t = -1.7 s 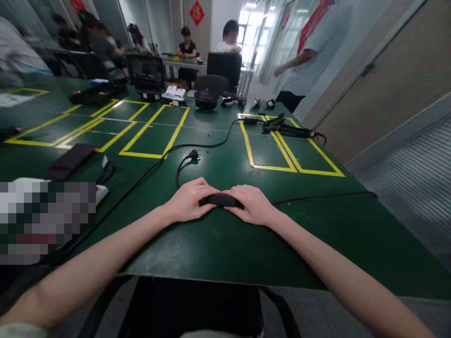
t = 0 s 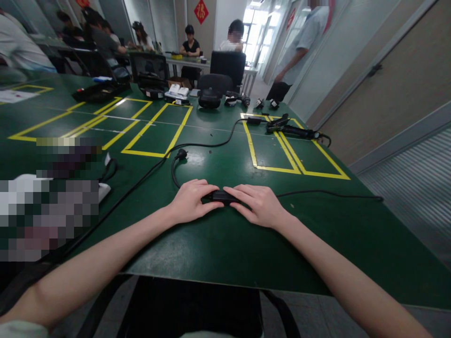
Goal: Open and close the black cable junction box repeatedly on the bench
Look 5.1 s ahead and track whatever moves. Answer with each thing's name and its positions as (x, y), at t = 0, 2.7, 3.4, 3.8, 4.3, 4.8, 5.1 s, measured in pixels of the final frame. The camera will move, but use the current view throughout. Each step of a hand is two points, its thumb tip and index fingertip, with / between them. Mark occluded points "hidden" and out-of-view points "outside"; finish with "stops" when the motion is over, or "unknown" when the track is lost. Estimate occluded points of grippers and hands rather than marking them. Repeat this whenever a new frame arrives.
black junction box lid: (222, 194) hidden hidden (291, 168) (223, 199) (220, 186) (220, 186)
black junction box base: (222, 201) (317, 176) (295, 173) (281, 172) (222, 235) (220, 215) (220, 215)
black power cable with inline circuit board: (222, 198) (331, 175) (308, 172) (295, 171) (223, 214) (222, 203) (222, 203)
left hand: (224, 205)/(219, 193) (216, 200)/(220, 200) (216, 201)/(219, 202) (216, 201)/(218, 202) (223, 223)/(224, 204) (218, 211)/(224, 194) (218, 212)/(224, 192)
right hand: (230, 206)/(221, 191) (321, 170)/(333, 167) unknown

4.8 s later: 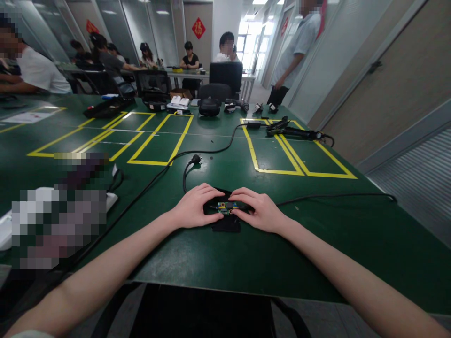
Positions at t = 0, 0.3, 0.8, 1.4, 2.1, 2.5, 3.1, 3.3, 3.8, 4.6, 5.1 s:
left hand: (222, 216)/(227, 198) (222, 217)/(228, 197) (220, 214)/(226, 196) (223, 208)/(227, 197) (206, 200)/(205, 201) (206, 196)/(207, 200) (205, 204)/(204, 209) (204, 203)/(204, 206) (207, 206)/(208, 207) (208, 204)/(212, 208) (210, 199)/(214, 190)
right hand: (233, 211)/(227, 203) (244, 211)/(236, 202) (239, 206)/(242, 210) (240, 204)/(244, 208) (240, 200)/(244, 207) (240, 200)/(246, 208) (240, 207)/(244, 216) (239, 207)/(243, 214) (241, 208)/(242, 212) (240, 202)/(241, 207) (238, 198)/(241, 199)

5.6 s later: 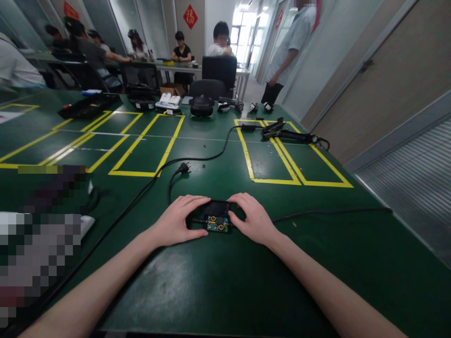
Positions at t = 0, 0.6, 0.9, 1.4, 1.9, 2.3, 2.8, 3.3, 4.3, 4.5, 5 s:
black junction box lid: (218, 207) (220, 211) (219, 210) (220, 211) (219, 224) (217, 225) (217, 224) (216, 228) (217, 226) (218, 227) (223, 219)
left hand: (205, 232)/(211, 201) (204, 229)/(214, 201) (204, 229)/(214, 202) (205, 230)/(215, 203) (206, 232)/(212, 223) (206, 233)/(206, 228) (213, 232)/(215, 220) (216, 236)/(214, 225) (213, 232)/(225, 212) (213, 231)/(225, 216) (212, 229)/(227, 217)
right hand: (231, 211)/(226, 206) (232, 212)/(226, 208) (231, 214)/(226, 210) (232, 217)/(229, 212) (228, 236)/(232, 225) (225, 234)/(218, 224) (220, 230)/(215, 221) (216, 236)/(214, 224) (223, 231)/(214, 220) (224, 231)/(216, 221) (226, 228)/(222, 213)

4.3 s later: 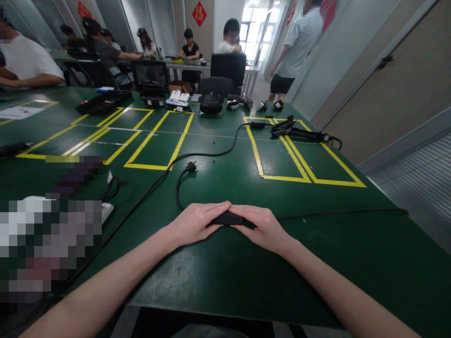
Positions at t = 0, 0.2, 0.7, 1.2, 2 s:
black junction box lid: (228, 217) (230, 217) (235, 210) (228, 213) (244, 194)
black junction box base: (228, 223) (230, 223) (233, 219) (228, 219) (243, 201)
black power cable with inline circuit board: (228, 220) (230, 220) (234, 215) (228, 216) (244, 197)
left hand: (223, 224)/(235, 205) (223, 222)/(235, 208) (223, 220)/(237, 210) (227, 221)/(227, 207) (219, 212)/(227, 197)
right hand: (233, 223)/(225, 212) (234, 222)/(227, 213) (237, 220)/(232, 206) (234, 221)/(227, 210) (248, 204)/(241, 186)

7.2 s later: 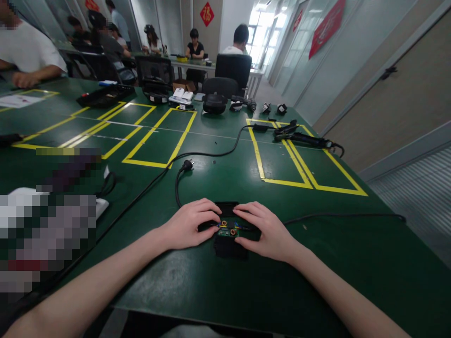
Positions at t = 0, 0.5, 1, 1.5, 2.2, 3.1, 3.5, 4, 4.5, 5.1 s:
black junction box base: (231, 250) (228, 235) (228, 235) (228, 235) (228, 235) (228, 235) (228, 235) (229, 222) stops
black power cable with inline circuit board: (228, 229) (224, 220) (225, 212) (225, 213) (225, 212) (229, 206) (227, 217) stops
left hand: (218, 228)/(221, 226) (212, 218)/(214, 217) (212, 209)/(213, 209) (210, 211)/(211, 211) (214, 218)/(212, 209) (211, 203)/(212, 203) (211, 212)/(212, 213) (211, 212)/(212, 212) stops
right hand: (236, 237)/(228, 214) (231, 224)/(227, 214) (234, 218)/(230, 202) (235, 223)/(231, 201) (237, 218)/(233, 203) (253, 206)/(252, 211) (251, 214)/(255, 222) (248, 214)/(239, 213) (245, 215)/(238, 213) (244, 216)/(238, 217)

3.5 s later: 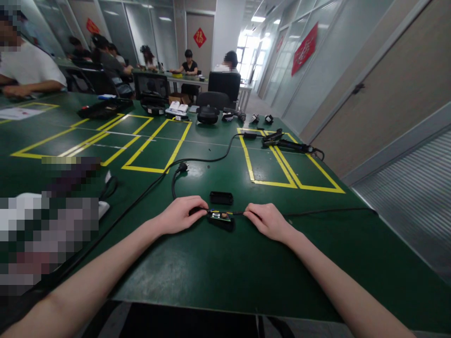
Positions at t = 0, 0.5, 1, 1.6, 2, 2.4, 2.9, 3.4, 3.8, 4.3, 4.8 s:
black junction box lid: (221, 198) (221, 198) (221, 198) (221, 198) (221, 198) (221, 198) (223, 201) (224, 202) (225, 202) (222, 213) (223, 216)
left hand: (206, 212)/(207, 214) (206, 212)/(207, 213) (209, 212)/(213, 212) (208, 211)/(210, 211) (208, 212)/(208, 217) (214, 221)/(217, 199) (212, 223)/(219, 204) (211, 222)/(219, 192) (212, 222)/(220, 194) (212, 221)/(213, 217) (215, 224)/(219, 212)
right hand: (243, 212)/(247, 220) (240, 212)/(233, 213) (238, 214)/(232, 213) (237, 215)/(232, 216) (236, 216)/(233, 218) (234, 210)/(227, 197) (235, 211)/(228, 207) (235, 207)/(229, 208) (235, 206)/(230, 204) (230, 222)/(225, 212) (228, 227)/(224, 215)

